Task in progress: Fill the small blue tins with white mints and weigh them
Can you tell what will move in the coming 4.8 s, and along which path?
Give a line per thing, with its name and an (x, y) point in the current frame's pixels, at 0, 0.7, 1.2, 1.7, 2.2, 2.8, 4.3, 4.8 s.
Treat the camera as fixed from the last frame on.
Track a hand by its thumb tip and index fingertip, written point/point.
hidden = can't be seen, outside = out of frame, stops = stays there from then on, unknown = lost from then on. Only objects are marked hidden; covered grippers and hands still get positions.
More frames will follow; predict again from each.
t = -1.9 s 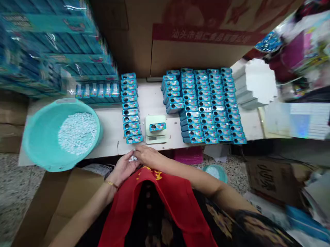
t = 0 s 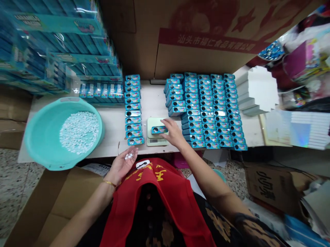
small blue tin: (159, 130) (146, 85) stops
small blue tin: (178, 110) (178, 110) (178, 110) (177, 111) (175, 113) (160, 129) (157, 127) (162, 125)
handful of white mints: (129, 156) (109, 169) (113, 159) (119, 155) (123, 158) (120, 156) hidden hidden
left hand: (131, 152)/(133, 147) (109, 165)/(108, 158) (113, 156)/(115, 150) (120, 152)/(122, 147) (123, 155)/(125, 149) (121, 153)/(123, 148) (148, 123)/(154, 123) (155, 123)/(160, 124)
right hand: (161, 134)/(161, 123) (149, 85)/(146, 78) (144, 122)/(143, 124) (178, 111)/(177, 109) (177, 115)/(176, 115) (169, 130)/(167, 123) (158, 140)/(146, 138) (160, 140)/(148, 138)

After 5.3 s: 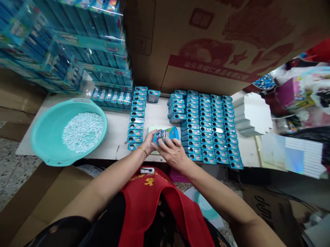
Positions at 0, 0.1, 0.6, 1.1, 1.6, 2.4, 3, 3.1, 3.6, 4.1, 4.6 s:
handful of white mints: hidden hidden (152, 136) (129, 155) (129, 166) (134, 162) (131, 163) (131, 164) (132, 164) (132, 162) (131, 162)
left hand: (158, 130)/(162, 131) (158, 130)/(163, 131) (153, 130)/(155, 129) (129, 148)/(133, 146) (131, 158)/(135, 155) (136, 154)/(139, 151) (134, 154)/(139, 151) (133, 155)/(138, 153) (135, 157)/(139, 154) (134, 154)/(140, 151) (134, 154)/(139, 151)
right hand: (161, 148)/(151, 144) (163, 148)/(152, 144) (175, 139)/(176, 131) (164, 144)/(166, 135) (135, 162)/(134, 161) (144, 156)/(142, 154) (137, 163)/(133, 158) (135, 164)/(132, 161) (138, 164)/(135, 162) (160, 138)/(157, 135) (169, 134)/(167, 133)

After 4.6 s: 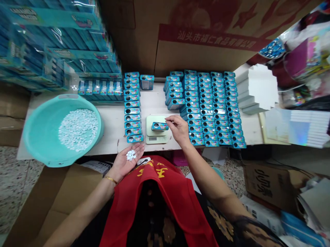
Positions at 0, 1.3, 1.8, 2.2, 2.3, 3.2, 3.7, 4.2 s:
small blue tin: (160, 126) (156, 127) (158, 125) (145, 90) (145, 88) stops
small blue tin: (177, 103) (177, 103) (177, 103) (177, 103) (177, 103) (156, 127) (159, 128) (159, 128)
handful of white mints: (131, 155) (132, 143) (141, 135) (117, 152) (116, 153) (131, 148) (132, 160) (133, 160)
left hand: (132, 147)/(137, 144) (134, 137)/(137, 135) (143, 128)/(145, 128) (120, 144)/(122, 142) (118, 146)/(120, 143) (133, 141)/(135, 138) (135, 151)/(136, 151) (137, 152)/(139, 151)
right hand: (167, 122)/(164, 121) (159, 131)/(157, 122) (160, 130)/(158, 119) (149, 91)/(146, 84) (150, 89)/(145, 82) (157, 131)/(153, 131) (136, 162)/(133, 158) (138, 161)/(135, 159)

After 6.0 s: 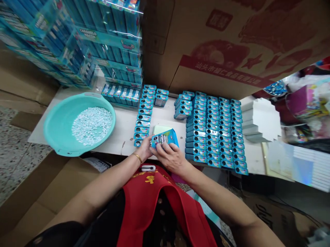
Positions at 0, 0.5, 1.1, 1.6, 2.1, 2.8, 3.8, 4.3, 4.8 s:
small blue tin: (164, 139) (167, 139) (167, 138) (167, 137) (167, 137) (162, 107) (161, 103) stops
small blue tin: (184, 114) (184, 114) (184, 114) (184, 114) (184, 114) (184, 114) (163, 136) (166, 136) (167, 136)
handful of white mints: (153, 142) (155, 141) (133, 150) (131, 154) (132, 153) (116, 153) (131, 153) (128, 155) (130, 154)
left hand: (156, 135)/(159, 137) (158, 134)/(159, 132) (135, 145)/(138, 142) (134, 151)/(138, 145) (135, 149)/(139, 144) (119, 149)/(121, 143) (133, 148)/(137, 143) (129, 150)/(134, 144) (132, 150)/(136, 143)
right hand: (160, 153)/(149, 150) (173, 143)/(169, 135) (171, 144)/(173, 134) (190, 142)/(190, 139) (170, 145)/(174, 134) (164, 109)/(164, 103) (163, 139)/(161, 136) (182, 138)/(180, 135) (172, 140)/(173, 131)

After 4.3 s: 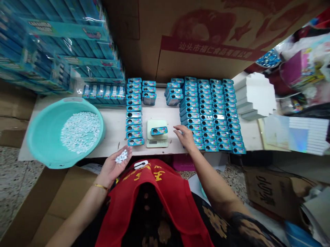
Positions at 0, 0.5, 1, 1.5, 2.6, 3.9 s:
small blue tin: (159, 131) (159, 130) (159, 124) (158, 132) stops
handful of white mints: (122, 157) (124, 155) (140, 138) (134, 146) (142, 142) (131, 161)
left hand: (122, 151)/(126, 145) (126, 152)/(129, 144) (140, 132)/(144, 130) (135, 140)/(139, 136) (144, 135)/(146, 133) (133, 154)/(135, 151)
right hand: (175, 130)/(173, 128) (166, 134)/(165, 124) (164, 130)/(164, 121) (160, 135)/(162, 125) (153, 135)/(150, 133) (137, 162)/(134, 161)

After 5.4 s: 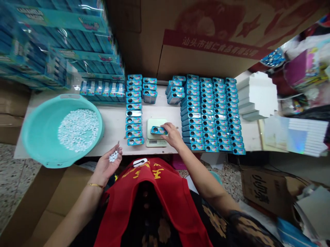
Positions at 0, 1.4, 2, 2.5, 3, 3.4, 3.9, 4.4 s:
small blue tin: (159, 130) (149, 101) stops
small blue tin: (176, 97) (174, 97) (157, 129) stops
handful of white mints: (113, 156) (111, 162) (124, 155) (121, 161) (120, 160) (128, 154) (137, 149) (136, 145)
left hand: (115, 151)/(117, 145) (113, 157)/(114, 152) (127, 148)/(131, 144) (125, 155)/(125, 154) (122, 156)/(124, 149) (130, 152)/(133, 143) (138, 141)/(140, 139) (137, 139)/(142, 136)
right hand: (162, 136)/(160, 126) (178, 98)/(174, 99) (157, 133)/(155, 134) (166, 133)/(164, 126) (163, 133)/(160, 122) (156, 136)/(153, 130) (143, 147)/(139, 145) (156, 132)/(151, 130)

